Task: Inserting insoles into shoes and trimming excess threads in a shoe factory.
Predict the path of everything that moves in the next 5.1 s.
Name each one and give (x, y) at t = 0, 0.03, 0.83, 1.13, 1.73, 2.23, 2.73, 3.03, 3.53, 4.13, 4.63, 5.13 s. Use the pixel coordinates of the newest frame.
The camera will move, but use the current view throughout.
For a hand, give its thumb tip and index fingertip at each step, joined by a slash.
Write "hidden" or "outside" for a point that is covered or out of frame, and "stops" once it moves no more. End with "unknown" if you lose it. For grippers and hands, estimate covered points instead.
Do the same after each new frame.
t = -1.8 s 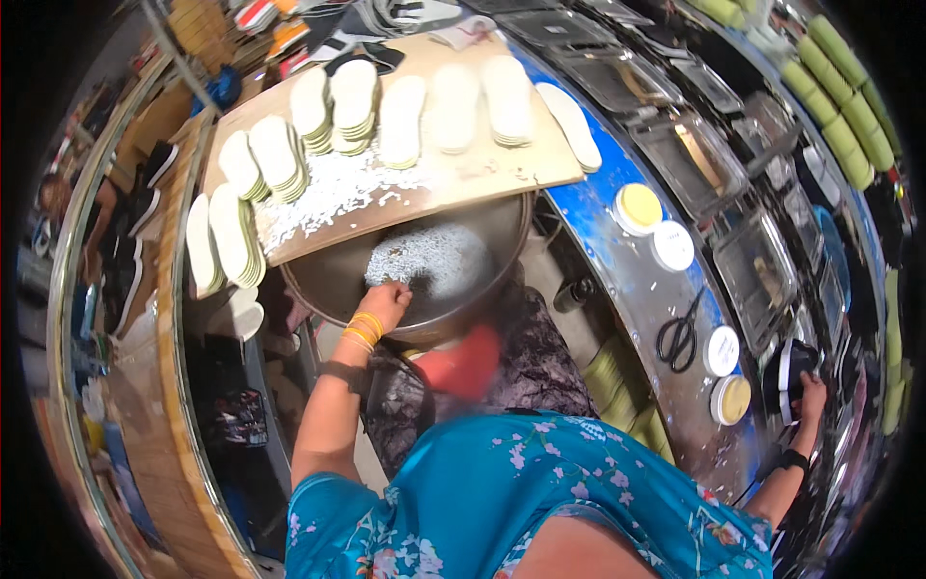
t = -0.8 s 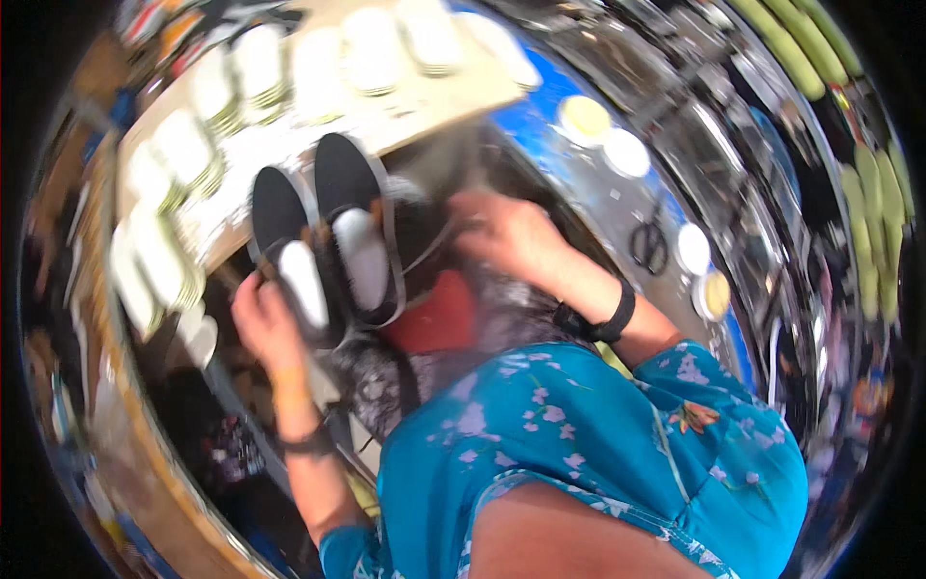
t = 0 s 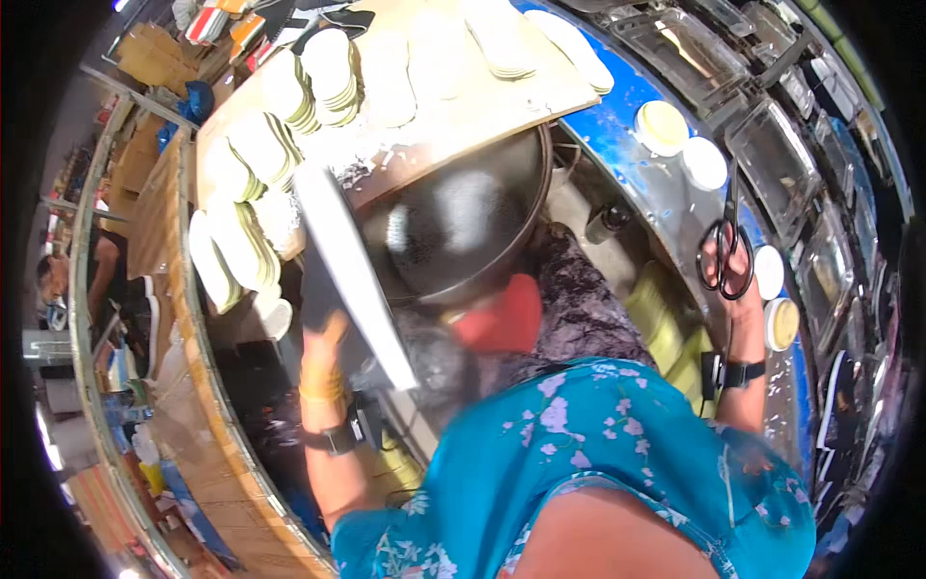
pair of black slip-on shoes with tan tabs: (347, 275) (334, 282) (355, 348) (376, 333) (338, 314) (373, 257) (423, 256) (407, 244) stops
black-handled scissors: (726, 239) (716, 239) (424, 284) (430, 288) (717, 242) (733, 254) stops
white and green insole: hidden hidden hidden hidden hidden hidden (500, 29) (497, 20) (491, 24) outside (321, 385) (384, 298)
white and green insole: hidden hidden hidden hidden hidden hidden (570, 41) (558, 44) (560, 46) (647, 24) (555, 311) (455, 288)
left hand: (332, 305)/(337, 297) (320, 321)/(328, 309) (343, 390)/(364, 371) (351, 373)/(375, 354) (335, 364)/(361, 347) (364, 283)/(362, 273) (435, 184)/(431, 163) (519, 84)/(512, 48) (515, 77)/(512, 55) outside/(344, 9) (266, 451)/(270, 436) (385, 336)/(385, 311)
right hand: (727, 244)/(714, 224) (717, 241)/(703, 218) (415, 309)/(412, 264) (419, 317)/(416, 264) (719, 234)/(732, 230) (564, 250)/(552, 198) (588, 103)/(572, 86) (594, 97)/(582, 84) (592, 99)/(590, 97) (733, 50)/(730, 34) (609, 281)/(604, 266) (499, 328)/(471, 319)

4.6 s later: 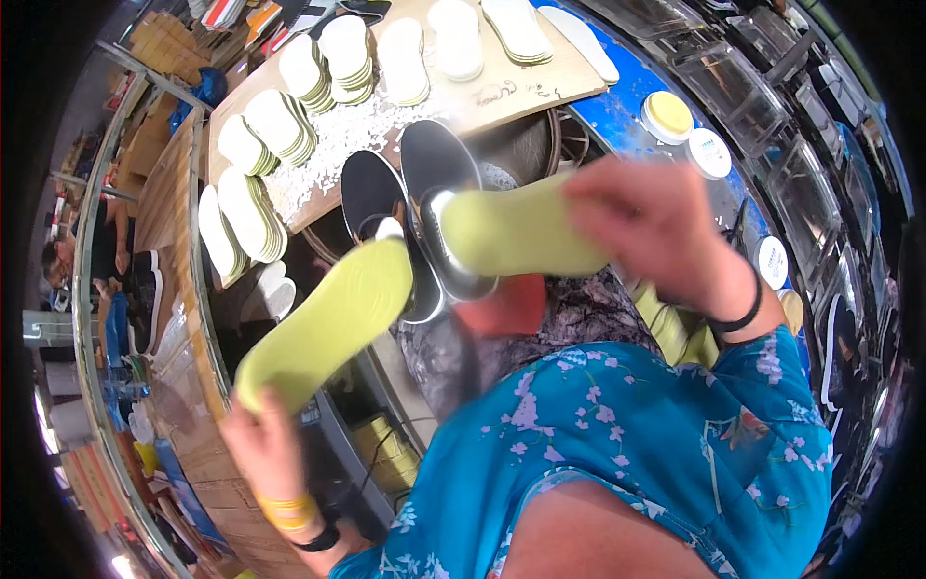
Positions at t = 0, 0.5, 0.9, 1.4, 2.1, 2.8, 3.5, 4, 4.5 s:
pair of black slip-on shoes with tan tabs: (417, 220) (417, 220) (421, 218) (385, 233) (139, 201) hidden hidden hidden hidden
pair of black slip-on shoes with tan tabs: hidden hidden hidden hidden hidden (842, 309) (820, 300) (776, 143) (417, 207)
white and green insole: (326, 324) (389, 255) (394, 247) hidden hidden hidden hidden hidden hidden
white and green insole: (532, 227) (454, 238) (421, 250) (384, 264) hidden hidden hidden hidden hidden
left hand: (265, 387)/(270, 378) (388, 293)/(390, 270) (429, 288)/(412, 286) (351, 239)/(356, 236) (239, 177)/(241, 167) (423, 250)/(416, 248) (420, 246)/(411, 246) (448, 235)/(443, 219) (365, 231)/(349, 224)
right hand: (584, 217)/(580, 207) (494, 286)/(468, 274) (483, 268)/(485, 266) (507, 157)/(497, 154) (472, 240)/(463, 230) (676, 226)/(674, 212) (830, 309)/(828, 305) (798, 173)/(792, 160) (432, 248)/(416, 232)

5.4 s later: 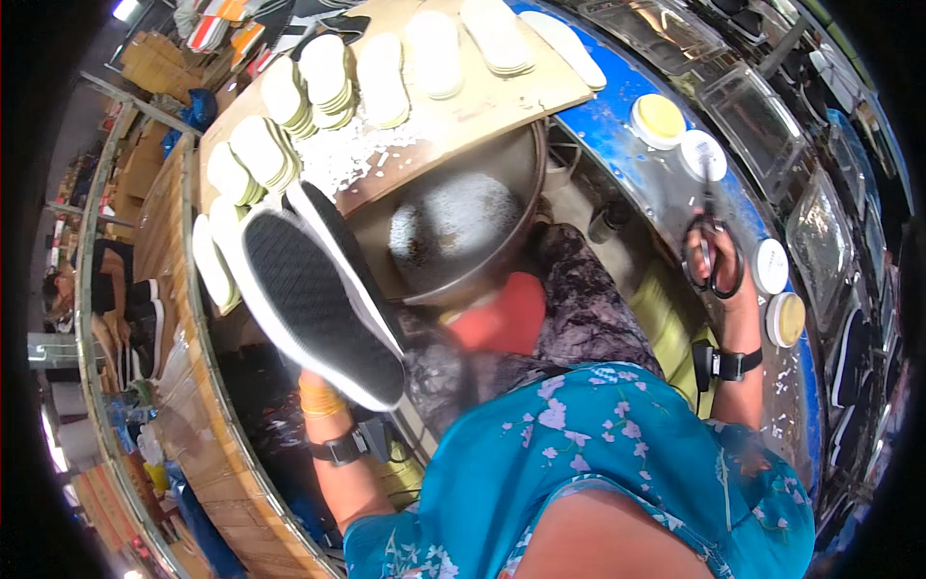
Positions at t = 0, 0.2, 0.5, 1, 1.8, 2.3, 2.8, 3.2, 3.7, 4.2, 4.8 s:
pair of black slip-on shoes with tan tabs: (321, 297) (325, 328) (349, 352) (373, 335) (355, 295) (392, 235) (398, 249) stops
black-handled scissors: (710, 239) (525, 257) (404, 267) (406, 283) (735, 257) stops
white and green insole: hidden hidden hidden hidden hidden (211, 255) (211, 255) (217, 257) (178, 246) (303, 360) (383, 293)
white and green insole: hidden hidden hidden hidden hidden (232, 247) (232, 247) (230, 242) (181, 223) (518, 200) (433, 277)
left hand: (322, 337)/(336, 323) (325, 389)/(342, 371) (344, 393)/(361, 377) (361, 360)/(378, 346) (344, 332)/(374, 314) (408, 256)/(389, 242) (233, 228)/(221, 220) (238, 282)/(225, 269) (170, 279)/(166, 267) (227, 386)/(243, 386) (392, 343)/(391, 310)
right hand: (711, 227)/(694, 212) (519, 249)/(496, 249) (404, 294)/(403, 247) (415, 315)/(413, 268) (736, 250)/(750, 242) (449, 266)/(438, 219) (299, 164)/(301, 154) (270, 278)/(259, 266) (216, 213)/(206, 210) (636, 131)/(611, 123) (472, 351)/(448, 340)

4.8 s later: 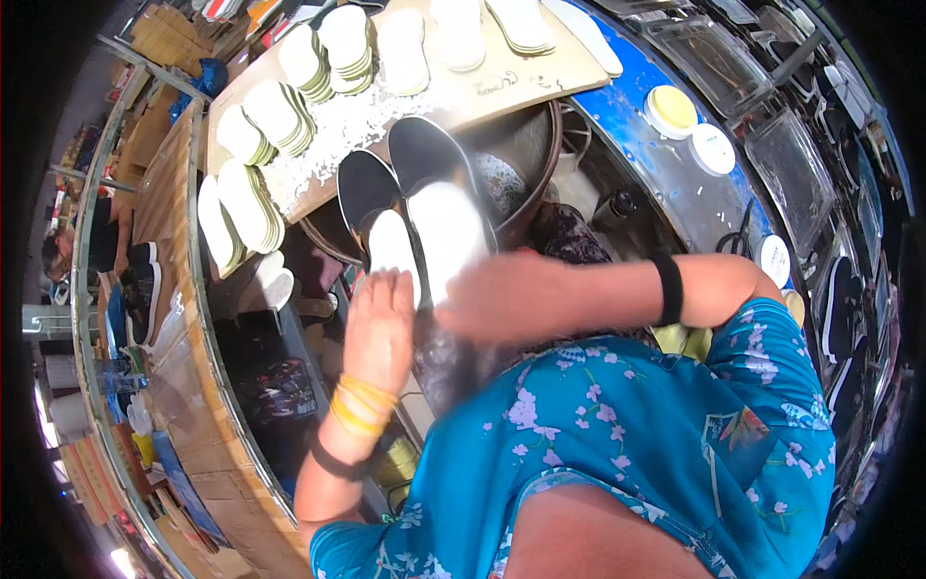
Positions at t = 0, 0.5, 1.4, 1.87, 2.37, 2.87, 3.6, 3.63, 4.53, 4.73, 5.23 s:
pair of black slip-on shoes with tan tabs: (414, 214) (408, 203) (412, 204) (407, 201) (208, 268) hidden hidden hidden hidden hidden hidden
pair of plain black slip-on shoes: hidden hidden hidden hidden hidden hidden (839, 254) (839, 254) (825, 241) (825, 219) (427, 154)
white and green insole: (392, 255) (383, 225) hidden hidden hidden hidden hidden hidden hidden hidden hidden
white and green insole: (449, 234) (426, 191) (439, 208) (446, 217) (213, 335) hidden hidden hidden hidden hidden hidden
left hand: (399, 305)/(400, 271) (388, 272)/(387, 261) (388, 264)/(382, 206) (418, 203)/(406, 193) (174, 312)/(168, 286) unknown
right hand: (481, 316)/(457, 303) (443, 243)/(449, 242) (462, 246)/(429, 211) (434, 185)/(416, 155) (477, 220)/(465, 205) (452, 262)/(453, 243) (444, 278)/(448, 271) (444, 277)/(446, 268) (809, 264)/(818, 242) (827, 214)/(828, 223) (457, 258)/(468, 250)

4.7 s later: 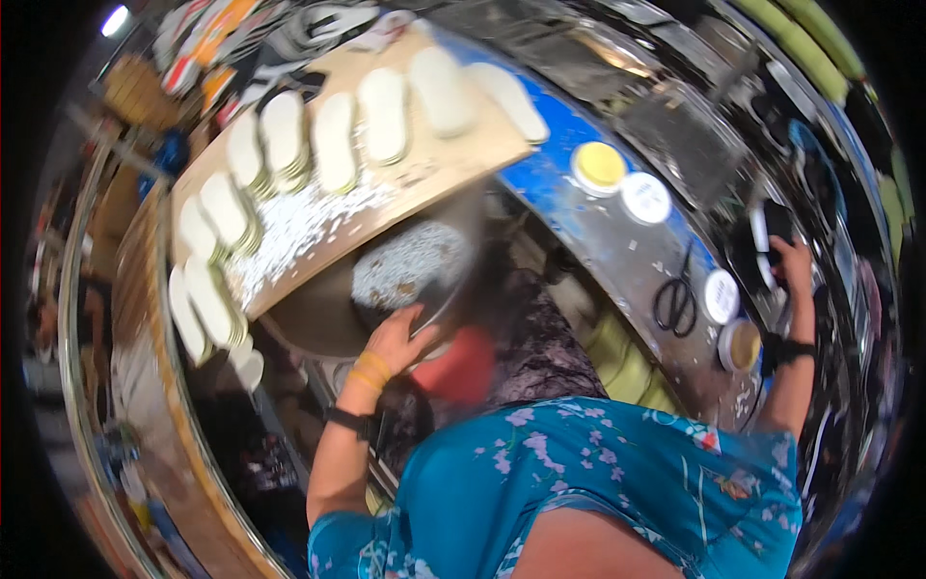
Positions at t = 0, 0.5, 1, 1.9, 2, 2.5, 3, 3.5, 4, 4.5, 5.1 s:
pair of plain black slip-on shoes: (773, 243) (340, 290) (352, 298) (322, 377) (325, 383) (335, 384) (321, 374) (269, 379) (257, 397) (221, 527) hidden
black-handled scissors: (677, 297) (677, 297) (677, 297) (486, 307) (465, 315) (451, 338) (460, 346) (399, 365) (394, 384) (405, 338) (446, 334)
left hand: (432, 330)/(418, 309) (329, 317)/(318, 310) (299, 317)/(306, 323) (304, 407)/(304, 391) (305, 413)/(306, 392) (309, 413)/(312, 393) (303, 402)/(297, 392) (291, 386)/(296, 375) (299, 372)/(304, 360) (232, 530)/(234, 544) (210, 474)/(206, 465)
right hand: (775, 236)/(778, 244) (391, 359)/(399, 351) (600, 279)/(620, 267) (492, 318)/(474, 284) (465, 333)/(446, 293) (463, 352)/(445, 323) (470, 360)/(455, 334) (410, 388)/(395, 350) (422, 388)/(394, 363) (415, 348)/(399, 324) (471, 350)/(449, 320)

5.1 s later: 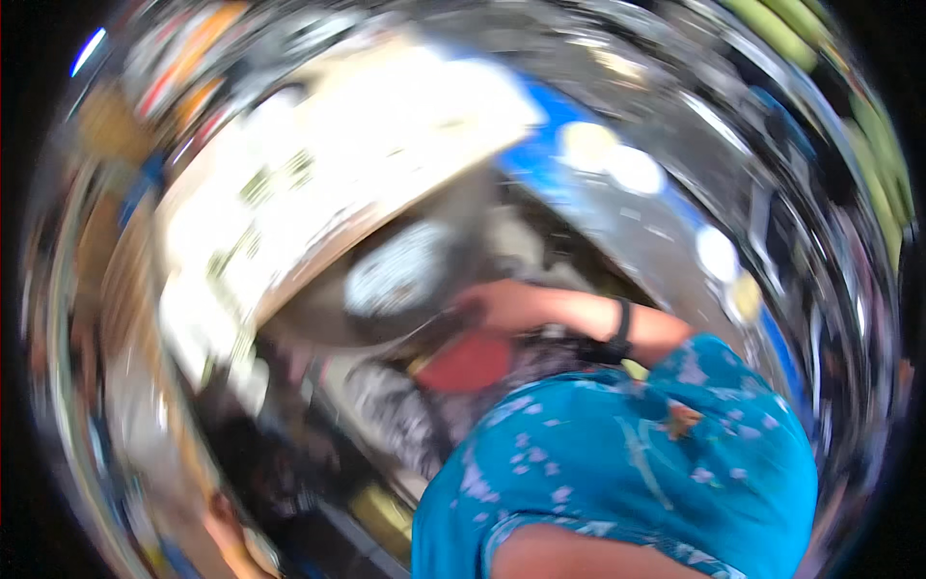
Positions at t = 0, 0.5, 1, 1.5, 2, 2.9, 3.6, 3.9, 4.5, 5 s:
pair of plain black slip-on shoes: hidden (779, 220) (772, 207) (433, 157) (314, 321) (343, 382) (332, 374) (284, 378) (278, 411) (227, 544)
black-handled scissors: (460, 316) (785, 227) (783, 214) (458, 247) (407, 326) (433, 292) (469, 326) (423, 352) (419, 369) (427, 322)
left hand: (221, 502)/(215, 492) (433, 304)/(423, 311) (440, 305)/(433, 301) (356, 278)/(359, 257) (337, 315)/(329, 342) (319, 419)/(315, 396) (324, 403)/(313, 392) (283, 402)/(296, 385) (302, 384)/(313, 367) (223, 559)/(229, 571)
right hand: (486, 330)/(459, 303) (788, 255)/(802, 227) (771, 225)/(789, 203) (509, 252)/(473, 191) (403, 344)/(379, 300) (450, 315)/(425, 279) (478, 343)/(455, 317) (442, 369)/(418, 337) (450, 380)/(421, 358) (429, 343)/(411, 319)

